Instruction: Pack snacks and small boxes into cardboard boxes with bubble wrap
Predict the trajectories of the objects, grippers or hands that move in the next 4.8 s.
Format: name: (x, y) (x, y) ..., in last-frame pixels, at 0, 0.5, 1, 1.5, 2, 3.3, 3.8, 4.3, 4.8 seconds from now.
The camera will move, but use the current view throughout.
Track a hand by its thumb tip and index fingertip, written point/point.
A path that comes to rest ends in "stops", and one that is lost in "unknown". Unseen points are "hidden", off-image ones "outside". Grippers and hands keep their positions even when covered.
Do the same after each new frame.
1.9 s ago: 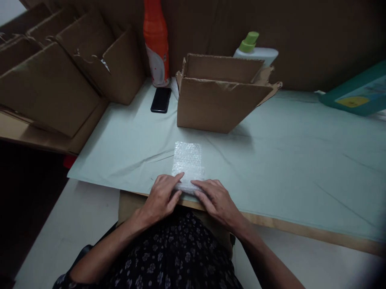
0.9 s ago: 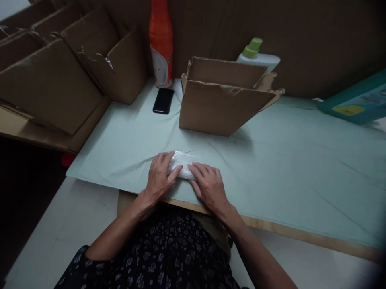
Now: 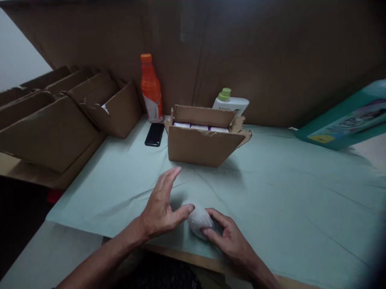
clear bubble wrap sheet: (200, 220) (297, 158) (225, 126) (188, 194) (199, 198) (184, 209) (184, 209) hidden hidden
clear bubble wrap sheet: hidden hidden hidden hidden (166, 206) (186, 256) (225, 274) (192, 202) (197, 201)
left hand: (190, 202)/(183, 169) (182, 151)/(191, 151) (183, 154)/(189, 149) (180, 202)/(179, 188) (157, 197)/(152, 177) (167, 250)/(164, 203) (174, 259)/(173, 257) (165, 197)/(162, 180) (178, 215)/(178, 196)
right hand: (202, 226)/(197, 221) (284, 173)/(285, 160) (229, 136)/(228, 128) (183, 215)/(190, 192) (210, 200)/(208, 199) (215, 281)/(213, 280) unknown

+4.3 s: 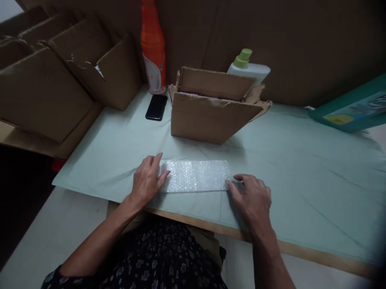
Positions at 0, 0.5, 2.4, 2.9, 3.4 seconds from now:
clear bubble wrap sheet: (194, 176) (199, 175) (217, 101) (221, 97) (217, 96)
left hand: (167, 171)/(165, 155) (180, 187)/(181, 170) unknown
right hand: (229, 178)/(231, 177) (226, 181)/(225, 174) (241, 104)/(249, 108) (272, 79)/(267, 85) (232, 120)/(236, 116)

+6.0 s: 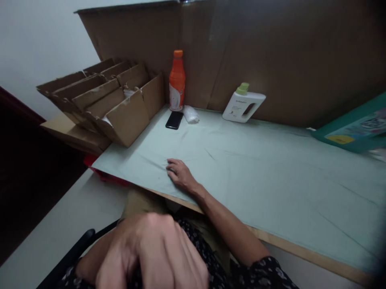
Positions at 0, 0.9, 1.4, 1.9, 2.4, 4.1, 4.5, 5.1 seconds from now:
right hand: (169, 172)/(164, 170) (184, 169)/(184, 159) (186, 170)/(185, 160) (184, 174)/(185, 162) (181, 179)/(185, 165) unknown

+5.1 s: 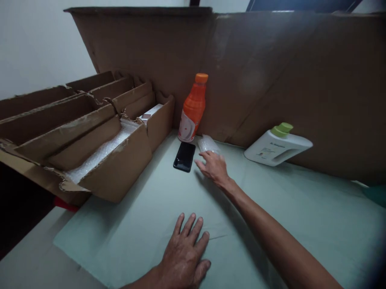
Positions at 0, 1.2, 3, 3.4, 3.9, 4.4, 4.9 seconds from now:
black smartphone: (185, 157) (182, 155) (182, 172) (183, 174) (176, 170) (183, 165) (192, 157)
small roll of bubble wrap: (209, 148) (220, 149) stops
left hand: (205, 265)/(210, 235) (193, 234)/(199, 228) (174, 170)/(176, 164) (175, 170)/(176, 165) (169, 166)/(170, 161) (168, 163)/(171, 161) (178, 180)/(180, 166)
right hand: (194, 159)/(197, 154) (174, 160)/(192, 150) unknown

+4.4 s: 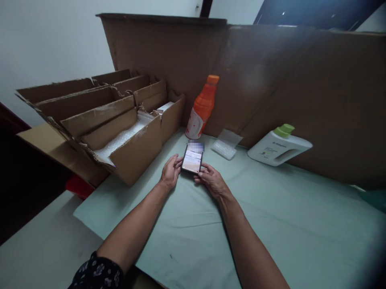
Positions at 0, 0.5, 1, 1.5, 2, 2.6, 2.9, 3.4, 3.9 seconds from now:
open cardboard box with packets: (124, 144) (124, 144) (124, 144) (124, 144) (124, 144) (131, 144) (168, 190) (196, 208) (266, 219)
clear bubble wrap sheet: (123, 137) (123, 137) (123, 137) (123, 137) (123, 137) (123, 137) (182, 197) (208, 208) (286, 221)
black smartphone: (193, 157) (200, 152) (207, 150) (206, 146) stops
left hand: (178, 155)/(180, 154) (187, 171)/(189, 159) (187, 172)/(191, 164) (186, 173)/(190, 165) (194, 203)/(197, 187) (126, 161)/(124, 160) (138, 233)/(144, 229) (171, 233)/(161, 210) (215, 226)/(211, 202)
right hand: (197, 173)/(199, 165) (202, 162)/(205, 157) (210, 161)/(214, 157) (213, 158)/(211, 154) (199, 200)/(194, 188) (198, 218)/(193, 205) (225, 225)/(221, 205) (231, 261)/(230, 224) (275, 255)/(277, 256)

